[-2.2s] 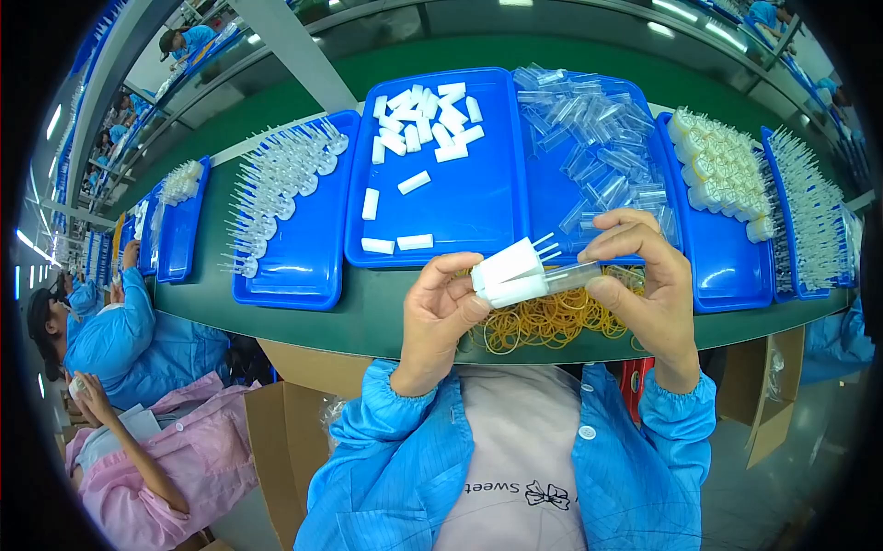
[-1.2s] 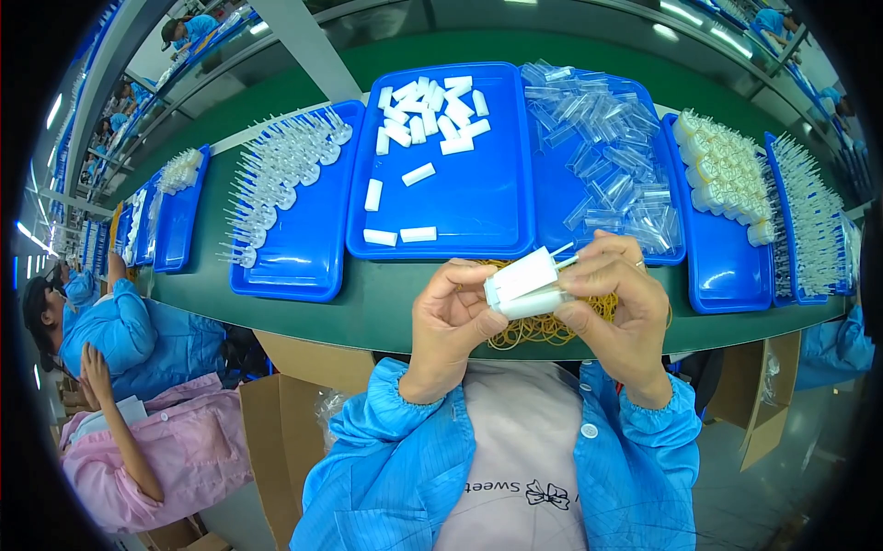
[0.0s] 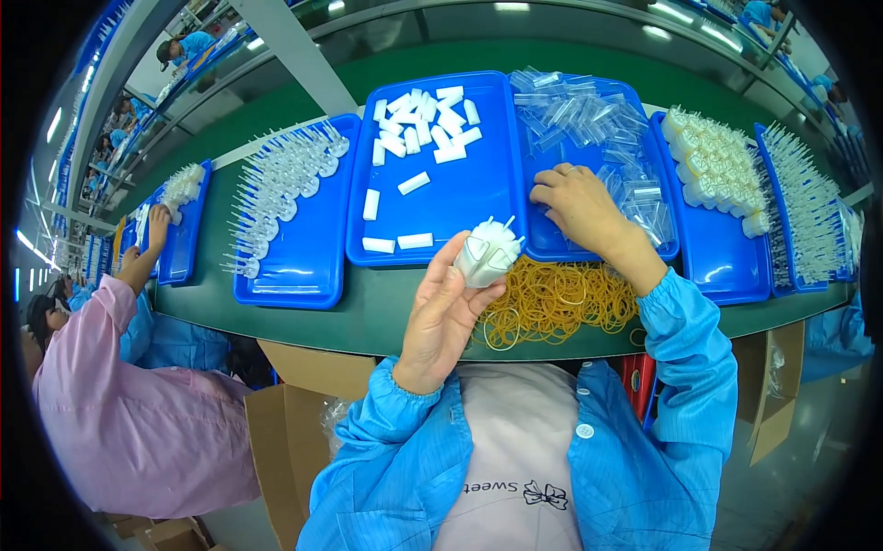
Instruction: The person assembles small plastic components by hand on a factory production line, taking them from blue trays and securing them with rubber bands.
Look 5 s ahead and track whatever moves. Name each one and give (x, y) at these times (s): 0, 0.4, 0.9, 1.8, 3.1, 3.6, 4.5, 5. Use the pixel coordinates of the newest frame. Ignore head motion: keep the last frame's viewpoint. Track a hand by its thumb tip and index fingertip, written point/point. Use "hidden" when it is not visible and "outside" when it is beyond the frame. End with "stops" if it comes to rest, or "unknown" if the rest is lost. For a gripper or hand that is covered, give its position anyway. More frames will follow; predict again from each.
white pronged plastic assembly: (487, 255) (487, 263) (499, 274) (491, 278) (500, 294) (498, 293) (493, 287) (494, 277)
clear plastic sleeve: hidden hidden (575, 213) (563, 272) (531, 305) (539, 297) (546, 285) (536, 278)
left hand: (453, 266)/(467, 233) (450, 276)/(459, 237) (472, 292)/(466, 237) (478, 311)/(461, 257) (502, 320)/(491, 289) (499, 320)/(491, 288) (501, 307)/(496, 279) (504, 302)/(499, 269)
right hand: (549, 206)/(541, 200) (572, 155)/(562, 132) (598, 204)/(593, 150) (564, 285)/(572, 247) (538, 334)/(556, 288) (535, 321)/(557, 271) (552, 302)/(565, 265) (550, 290)/(559, 259)

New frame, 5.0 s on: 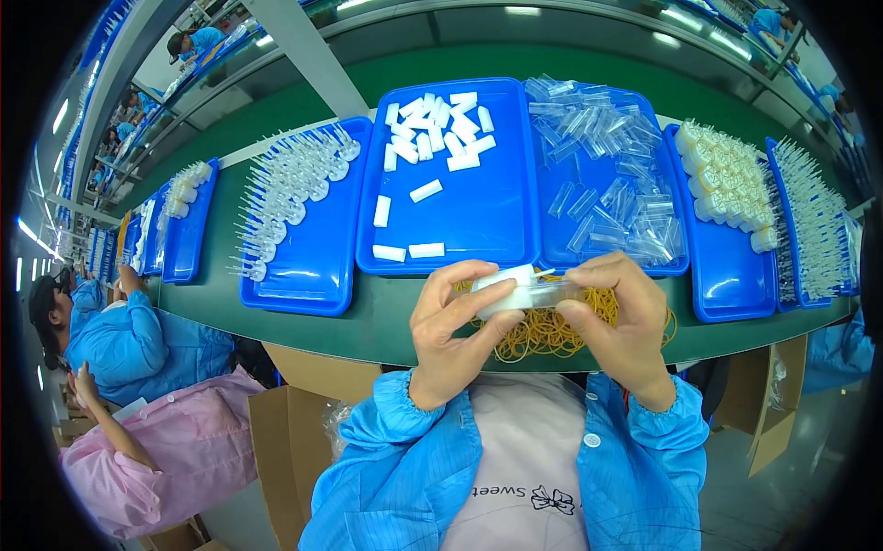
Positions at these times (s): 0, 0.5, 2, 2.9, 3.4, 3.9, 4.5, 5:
white pronged plastic assembly: (506, 292) (517, 300) (531, 295) (543, 322) (529, 309) (525, 310) (535, 311) (532, 312)
clear plastic sleeve: (549, 295) (555, 297) (584, 291) (565, 336) hidden hidden hidden hidden
left hand: (515, 317)/(512, 285) (518, 309)/(517, 282) (508, 312)/(508, 261) (520, 350)/(510, 296) (506, 336)/(497, 279) (509, 340)/(492, 319) (510, 341)/(514, 340) (512, 345)/(498, 296)
right hand: (563, 307)/(572, 277) (565, 312)/(575, 285) (594, 298)/(602, 271) (578, 344)/(584, 329) (559, 342)/(562, 333) (561, 340)/(574, 265) (572, 309)/(552, 252) (559, 324)/(549, 259)

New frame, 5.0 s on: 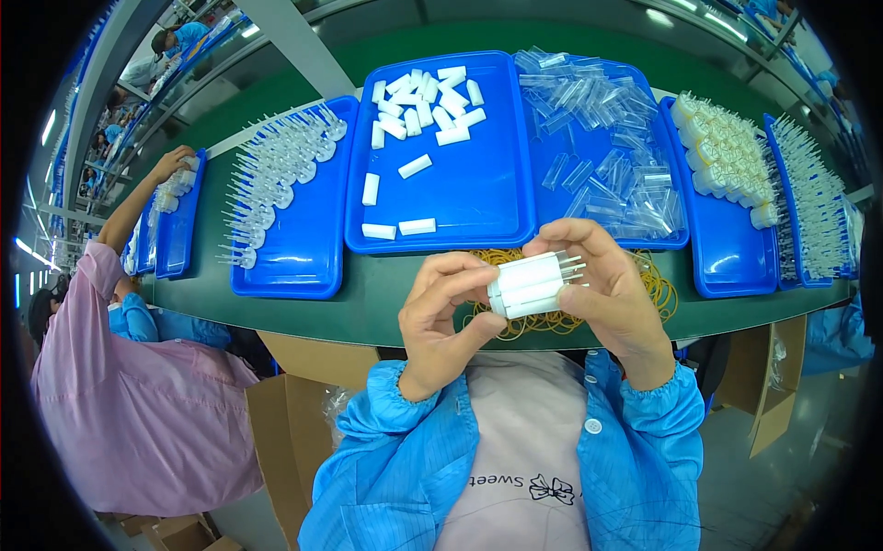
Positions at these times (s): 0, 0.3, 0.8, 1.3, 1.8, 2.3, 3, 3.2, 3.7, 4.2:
white pronged plastic assembly: (528, 285) (531, 288) (490, 273) (477, 257) (483, 260) (484, 258) (491, 277) (494, 280) (500, 288) (501, 295)
clear plastic sleeve: (555, 171) (555, 171) (555, 171) (555, 171) (550, 167) (560, 171) (537, 240) (536, 251) (544, 268) (543, 290)
left hand: (508, 321)/(491, 269) (507, 320)/(496, 267) (458, 284)/(479, 245) (421, 250)/(465, 226) (456, 262)/(473, 231) (474, 276)/(470, 233) (510, 308)/(477, 255) (512, 306)/(481, 260) (509, 304)/(497, 276) (510, 312)/(501, 286)
right hand: (557, 298)/(544, 230) (553, 308)/(538, 249) (540, 341)/(530, 248) (591, 181)/(587, 156) (549, 175)/(557, 162) (558, 180)/(555, 162) (571, 257)/(582, 217) (556, 272)/(571, 231) (544, 298)/(579, 255) (539, 316)/(572, 272)

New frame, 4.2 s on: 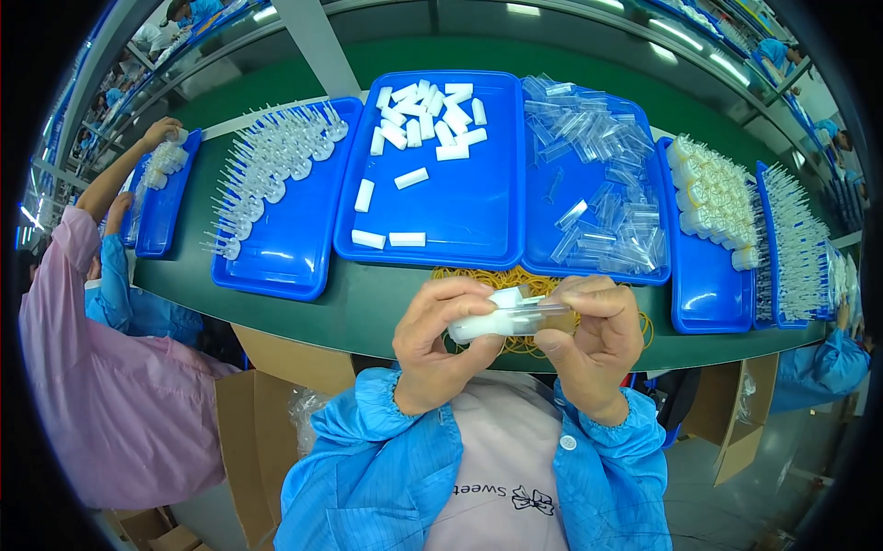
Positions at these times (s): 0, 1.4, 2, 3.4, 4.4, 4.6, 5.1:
white pronged plastic assembly: (488, 317) (492, 309) (466, 312) (516, 320) (486, 268) (481, 263) (475, 279)
clear plastic sleeve: (541, 320) (501, 363) (506, 371) (541, 337) hidden hidden hidden
clear plastic sleeve: (555, 186) (555, 186) (555, 186) (555, 186) (548, 185) (547, 184) (551, 241)
left hand: (495, 333)/(490, 308) (494, 335)/(468, 333) (482, 337)/(463, 343) (482, 348)/(479, 305) (446, 282)/(461, 260) (436, 266)/(462, 240) (471, 301)/(458, 251)
right hand: (526, 340)/(562, 302) (502, 381)/(508, 371) (507, 402)/(516, 394) (548, 354)/(571, 340) (556, 172)/(564, 154) (543, 186)/(558, 174) (573, 222)/(577, 220)

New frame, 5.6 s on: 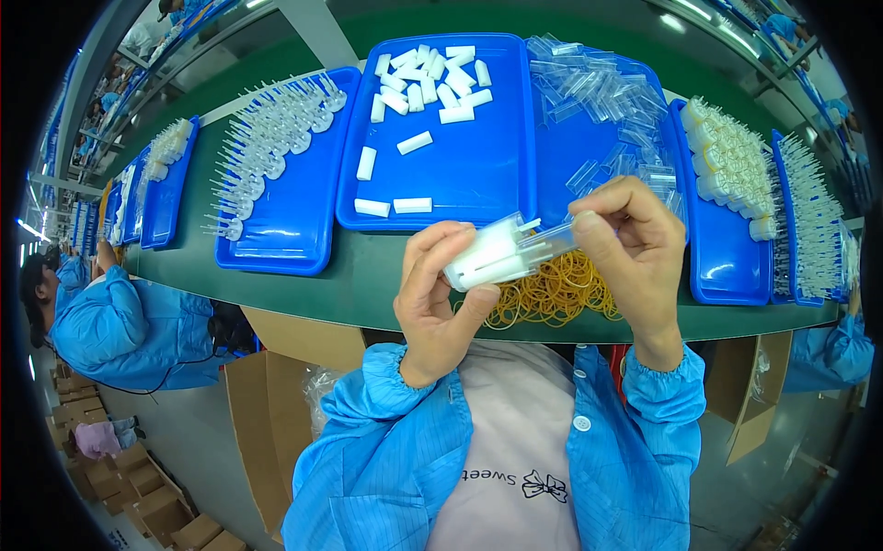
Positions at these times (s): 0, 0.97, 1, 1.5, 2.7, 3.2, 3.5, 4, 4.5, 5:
white pronged plastic assembly: (487, 255) (472, 274) (473, 273) (477, 286) (553, 304) (531, 315) (528, 303) (532, 322) (527, 314) (531, 312)
clear plastic sleeve: (549, 241) (543, 273) (544, 274) (533, 291) (576, 302) (551, 331) (563, 314) (580, 343) (573, 336) (596, 313)
left hand: (496, 289)/(468, 232) (485, 291)/(486, 263) (484, 292)/(486, 265) (484, 293)/(485, 265) (520, 285)/(548, 260) (534, 360)/(548, 283) (532, 331)/(541, 256) (500, 320)/(544, 279) (509, 314)/(537, 276) (530, 318)/(535, 275)
right hand: (577, 219)/(576, 214) (566, 252)/(568, 250) (566, 256)/(568, 253) (548, 288)/(565, 271) (585, 282)/(589, 272) (545, 384)/(562, 279) (568, 374)/(599, 285) (616, 378)/(580, 224) (602, 367)/(542, 237) (636, 320)/(543, 242)

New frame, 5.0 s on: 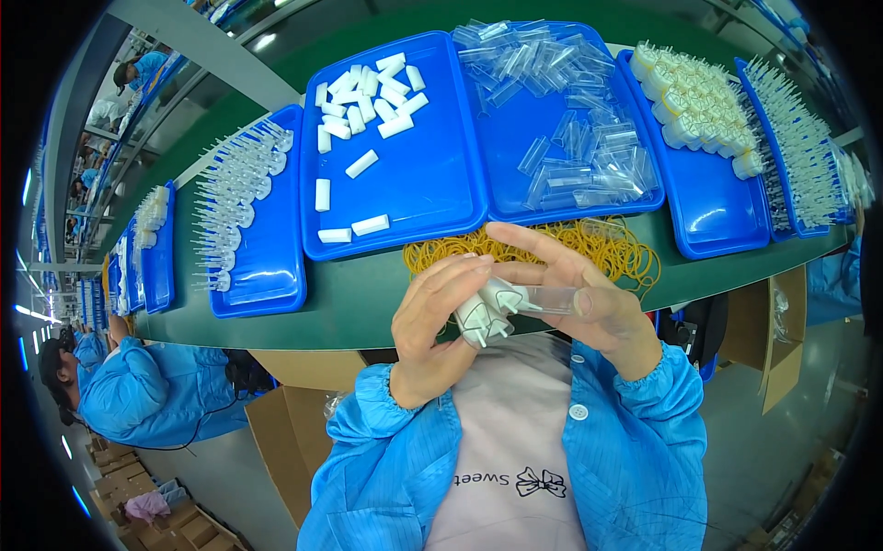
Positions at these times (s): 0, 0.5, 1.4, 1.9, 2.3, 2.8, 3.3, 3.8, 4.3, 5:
white pronged plastic assembly: (487, 309) (494, 295) (462, 315) (314, 290) (378, 345) (440, 349) (410, 315) (409, 330) (450, 337) (596, 247)
clear plastic sleeve: (550, 299) (532, 292) hidden hidden hidden hidden hidden hidden hidden hidden
yellow rubber band: hidden hidden hidden hidden hidden (427, 332) (471, 323) (475, 346) (455, 340) (607, 247)
left hand: (497, 312)/(484, 271) (485, 302)/(484, 255) (491, 302)/(477, 272) (354, 283)/(337, 236) (419, 360)/(406, 305) (468, 351)/(452, 331) (450, 332)/(440, 303) (350, 284)/(428, 281) (425, 314)/(425, 250) (365, 326)/(403, 246)
right hand: (586, 302)/(493, 234) (548, 296)/(485, 230) (462, 331)/(450, 234) (455, 311)/(452, 308) (450, 310)/(454, 306) (430, 301)/(429, 306) (492, 334)/(487, 317) (550, 344)/(506, 315) (470, 360)/(438, 301) (616, 272)/(620, 230)

